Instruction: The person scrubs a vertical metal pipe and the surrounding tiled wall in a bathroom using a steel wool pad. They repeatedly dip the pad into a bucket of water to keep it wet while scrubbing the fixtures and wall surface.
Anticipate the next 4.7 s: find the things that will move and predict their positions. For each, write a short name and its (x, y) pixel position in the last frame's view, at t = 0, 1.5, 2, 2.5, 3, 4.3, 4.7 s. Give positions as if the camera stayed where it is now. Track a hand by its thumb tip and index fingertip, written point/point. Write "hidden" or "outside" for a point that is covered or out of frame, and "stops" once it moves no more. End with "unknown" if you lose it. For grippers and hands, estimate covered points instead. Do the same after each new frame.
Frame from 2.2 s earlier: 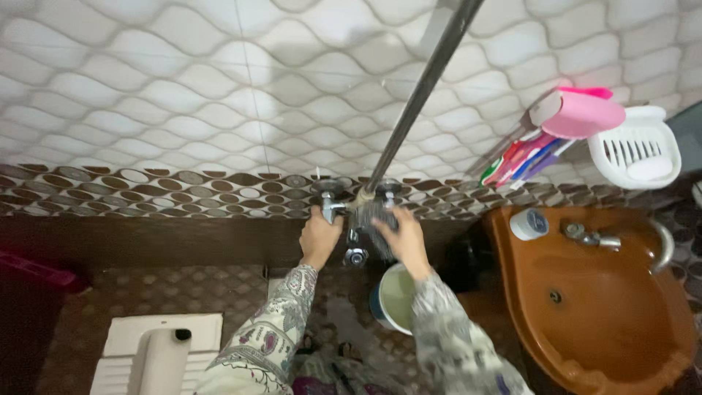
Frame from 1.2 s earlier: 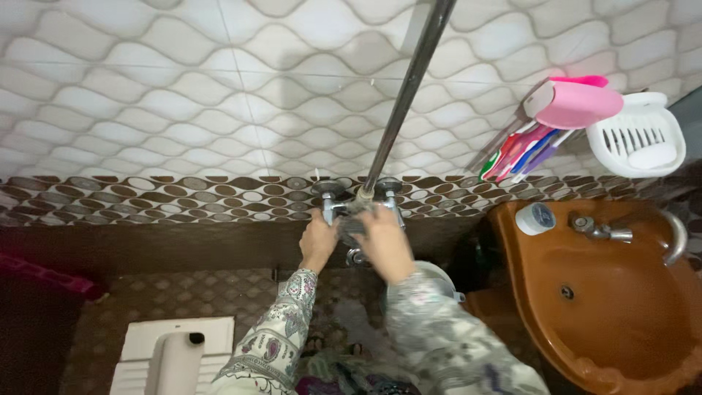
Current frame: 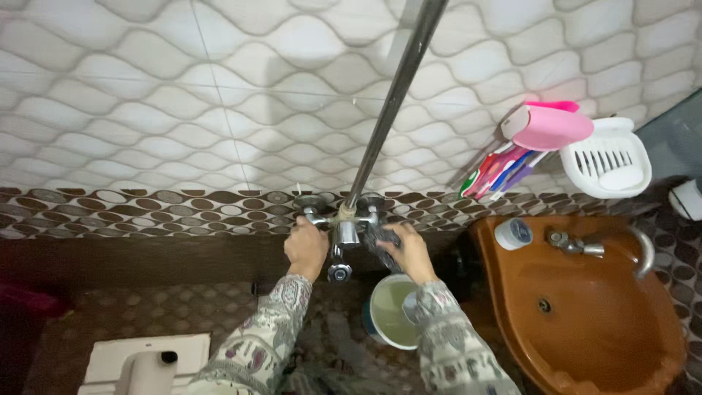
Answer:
dark gray steel wool pad: (385, 245) (390, 209) (390, 241) (399, 243) (371, 218) (348, 259) (355, 272)
left hand: (322, 227)/(300, 222) (359, 219)/(345, 195) (353, 217)/(339, 196) (355, 212)/(341, 195) (325, 215)/(323, 208) (304, 236)/(295, 227) (303, 239)/(295, 229)
right hand: (377, 238)/(383, 222) (394, 214)/(400, 196) (388, 232)/(387, 226) (400, 230)/(399, 222) (370, 229)/(373, 209) (352, 274)/(347, 253) (349, 260)/(354, 253)

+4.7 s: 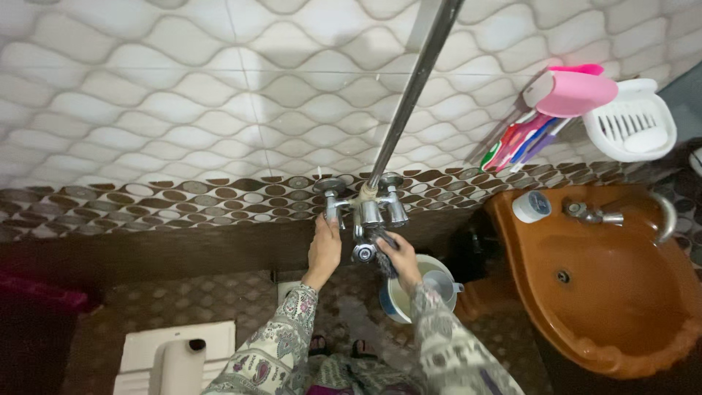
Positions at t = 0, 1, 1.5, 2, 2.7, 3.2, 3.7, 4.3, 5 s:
dark gray steel wool pad: (385, 251) (360, 259) (332, 203) (395, 177) (401, 178) outside outside outside hidden
left hand: (334, 221)/(325, 212) (332, 219)/(330, 219) (292, 216)/(299, 213) (349, 180)/(370, 181) (371, 138)/(394, 120) (383, 46)/(416, 30) outside outside unknown
right hand: (379, 240)/(383, 234) (359, 273)/(363, 253) (326, 219)/(333, 201) (391, 194)/(411, 171) (404, 191)/(411, 164) (509, 5)/outside outside outside unknown

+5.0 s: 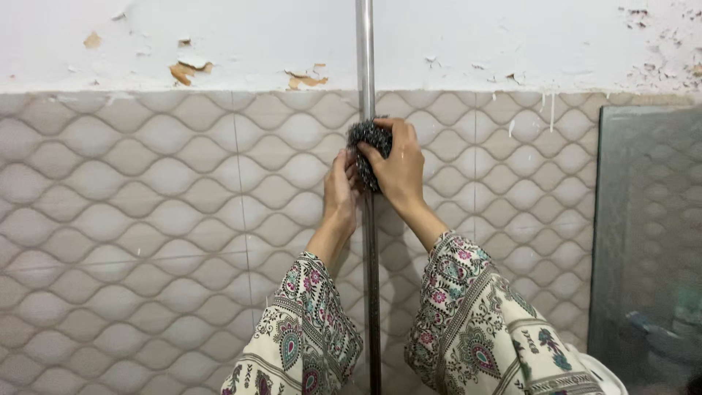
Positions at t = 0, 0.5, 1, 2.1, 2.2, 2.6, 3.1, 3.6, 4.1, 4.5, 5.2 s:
dark gray steel wool pad: (370, 150) (374, 159) (365, 175) (390, 302) (405, 273) (376, 276) outside (378, 323) (396, 391) outside outside
left hand: (339, 153)/(360, 151) (325, 157)/(358, 158) (307, 173)/(337, 172) (365, 242)/(370, 235) (362, 252)/(369, 243) (371, 315)/(368, 296) outside/(356, 381) (345, 372)/(366, 374) (341, 382)/(358, 375) (343, 390)/(359, 380) outside
right hand: (365, 146)/(380, 124) (371, 150)/(389, 135) (359, 172)/(380, 159) (382, 299)/(393, 281) (397, 276)/(407, 251) (366, 267)/(381, 248) (373, 394)/(383, 366) (372, 326)/(387, 299) (387, 394)/(396, 368) outside outside

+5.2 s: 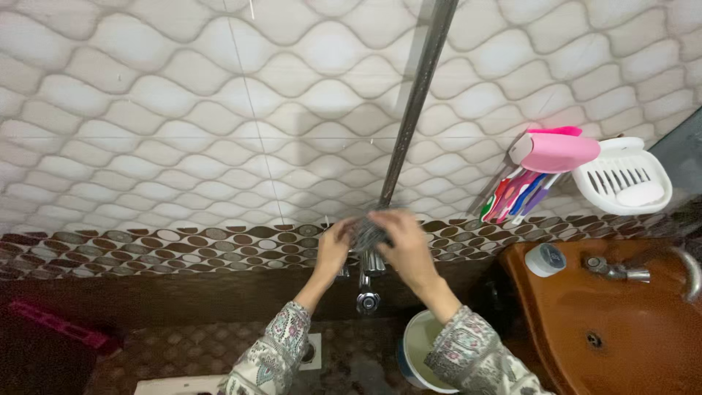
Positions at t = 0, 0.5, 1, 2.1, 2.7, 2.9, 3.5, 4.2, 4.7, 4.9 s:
dark gray steel wool pad: (369, 234) (401, 224) (402, 226) (407, 269) (395, 254) (375, 249) (393, 227) (407, 129) (448, 30) outside
left hand: (350, 232)/(357, 218) (333, 233)/(339, 222) (350, 238)/(356, 225) (333, 243)/(334, 231) (343, 231)/(354, 225) (343, 222)/(353, 215) (346, 191)/(367, 186) (356, 104)/(381, 93) outside outside
right hand: (381, 249)/(376, 218) (396, 218)/(399, 203) (398, 226)/(404, 202) (406, 266)/(402, 245) (396, 255)/(408, 236) (369, 244)/(390, 225) (391, 245)/(377, 218) (408, 131)/(427, 100) (448, 28)/outside outside

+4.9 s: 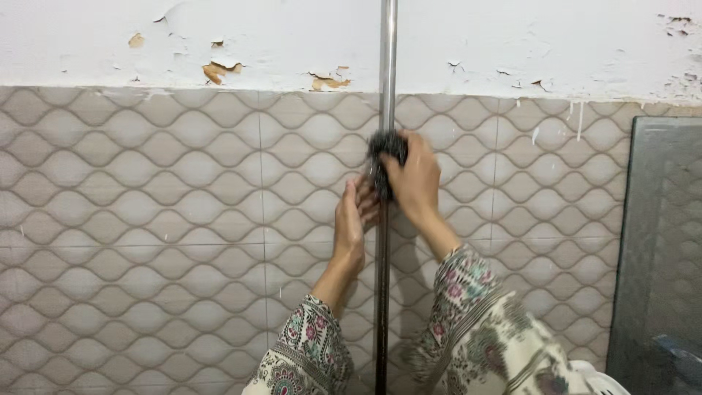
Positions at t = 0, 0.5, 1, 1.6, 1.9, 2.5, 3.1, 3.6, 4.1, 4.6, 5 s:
dark gray steel wool pad: (386, 160) (387, 108) outside outside outside outside outside (248, 354) (230, 379) (204, 300) (221, 264)
left hand: (347, 182)/(368, 175) (344, 190)/(365, 186) (351, 288)/(358, 274) (366, 360)/(370, 346) outside/(362, 388) outside (270, 343)/(260, 323) (192, 348)/(184, 310) (172, 332)/(173, 289) (145, 330)/(148, 287) (140, 313)/(143, 275)
right hand: (385, 155)/(402, 135) (386, 100)/(408, 87) outside outside outside outside outside (254, 367)/(239, 346) outside/(202, 381) (193, 320)/(178, 291) (194, 273)/(204, 233)

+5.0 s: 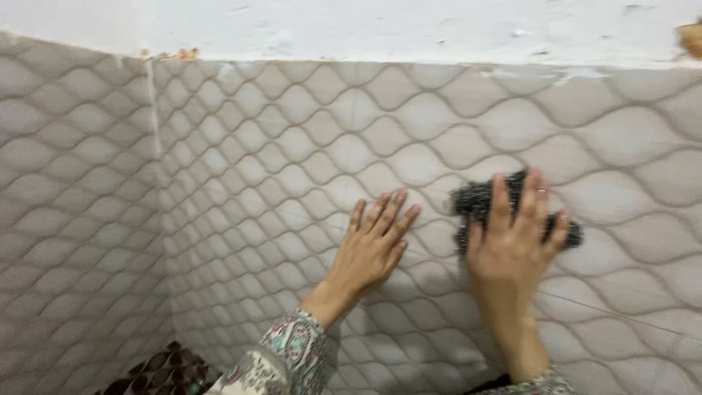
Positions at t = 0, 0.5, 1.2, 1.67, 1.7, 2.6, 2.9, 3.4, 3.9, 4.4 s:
dark gray steel wool pad: (510, 215) (545, 133) (320, 143) (289, 173) (301, 179) (360, 274) (477, 212) (431, 206) (491, 259) (574, 292)
left hand: (404, 240)/(414, 203) (385, 163)/(382, 125) (272, 128)/(262, 97) (251, 114)/(252, 85) (249, 114)/(251, 85) (316, 191)/(317, 160) (332, 198)/(327, 165) (327, 207)/(331, 177) (339, 217)/(333, 185) (367, 236)/(365, 199)
right hand: (469, 216)/(498, 171) (502, 142)/(536, 87) (411, 159)/(430, 124) (313, 181)/(311, 147) (322, 189)/(321, 155) (354, 285)/(343, 255) (461, 243)/(467, 203) (426, 226)/(430, 191) (474, 282)/(492, 248) (563, 292)/(608, 273)

